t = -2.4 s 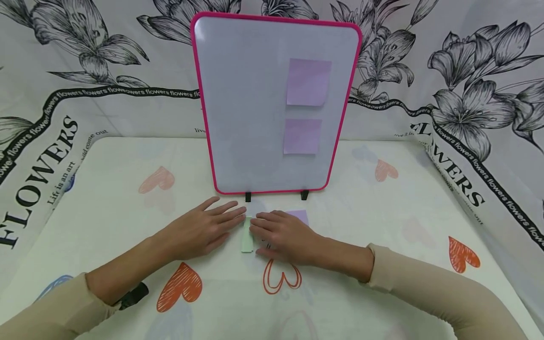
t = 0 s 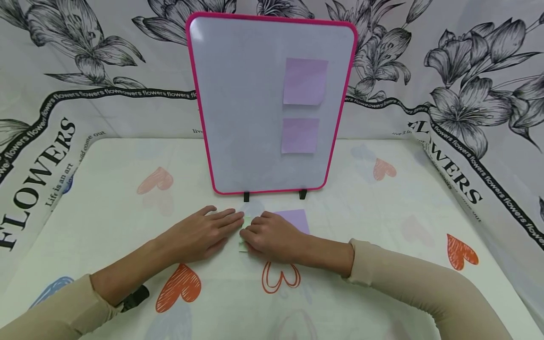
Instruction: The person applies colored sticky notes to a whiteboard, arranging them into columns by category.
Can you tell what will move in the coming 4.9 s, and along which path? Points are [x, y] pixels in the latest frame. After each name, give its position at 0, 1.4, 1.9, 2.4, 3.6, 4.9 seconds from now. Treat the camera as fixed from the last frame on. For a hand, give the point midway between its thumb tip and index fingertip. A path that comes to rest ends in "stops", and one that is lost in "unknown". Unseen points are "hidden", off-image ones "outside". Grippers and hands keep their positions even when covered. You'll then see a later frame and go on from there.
narrow light green sticky note: [244, 232] [246, 232] [245, 225] [244, 224] [249, 177] [260, 97]
left hand: [228, 232] [225, 241] [229, 247] [231, 249] [230, 249] [229, 108]
right hand: [243, 241] [240, 231] [242, 225] [241, 223] [248, 179] [261, 101]

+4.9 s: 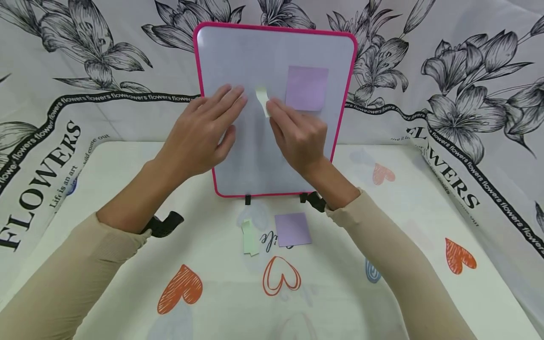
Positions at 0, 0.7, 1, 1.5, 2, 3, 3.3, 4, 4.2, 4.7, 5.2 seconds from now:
narrow light green sticky note: [264, 102] [267, 82] [265, 82] [264, 83] [264, 88] stops
left hand: [234, 112] [248, 85] [248, 85] [250, 87] [248, 88] [249, 92] [248, 94] [242, 120] [239, 145] [238, 194] [230, 220]
right hand: [265, 105] [264, 83] [261, 84] [262, 87] [254, 88] [258, 92] unknown

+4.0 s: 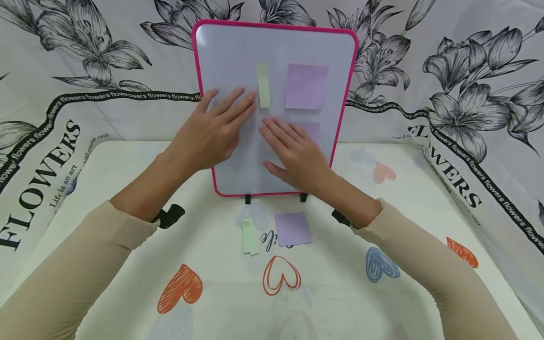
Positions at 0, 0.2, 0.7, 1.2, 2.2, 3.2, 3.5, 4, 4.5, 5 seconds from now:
narrow light green sticky note: [249, 236] [249, 236] [249, 236] [249, 236] [248, 235] [247, 234] [248, 231] [249, 231] [251, 223] [257, 177]
left hand: [240, 118] [237, 143] [237, 191] [228, 217] [226, 225] [227, 228] [227, 229] stops
right hand: [256, 146] [255, 180] [249, 232] [250, 249] [251, 245] [251, 243] [250, 234] [253, 231] [254, 222] [261, 182]

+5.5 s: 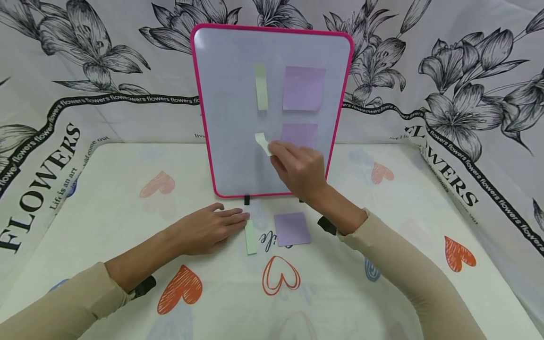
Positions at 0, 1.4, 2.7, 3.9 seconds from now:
narrow light green sticky note: [264, 144] [261, 132] [258, 138] [258, 140]
left hand: [232, 232] [235, 188] [241, 138] [242, 140]
right hand: [267, 150] [263, 139] [255, 143] [256, 144]

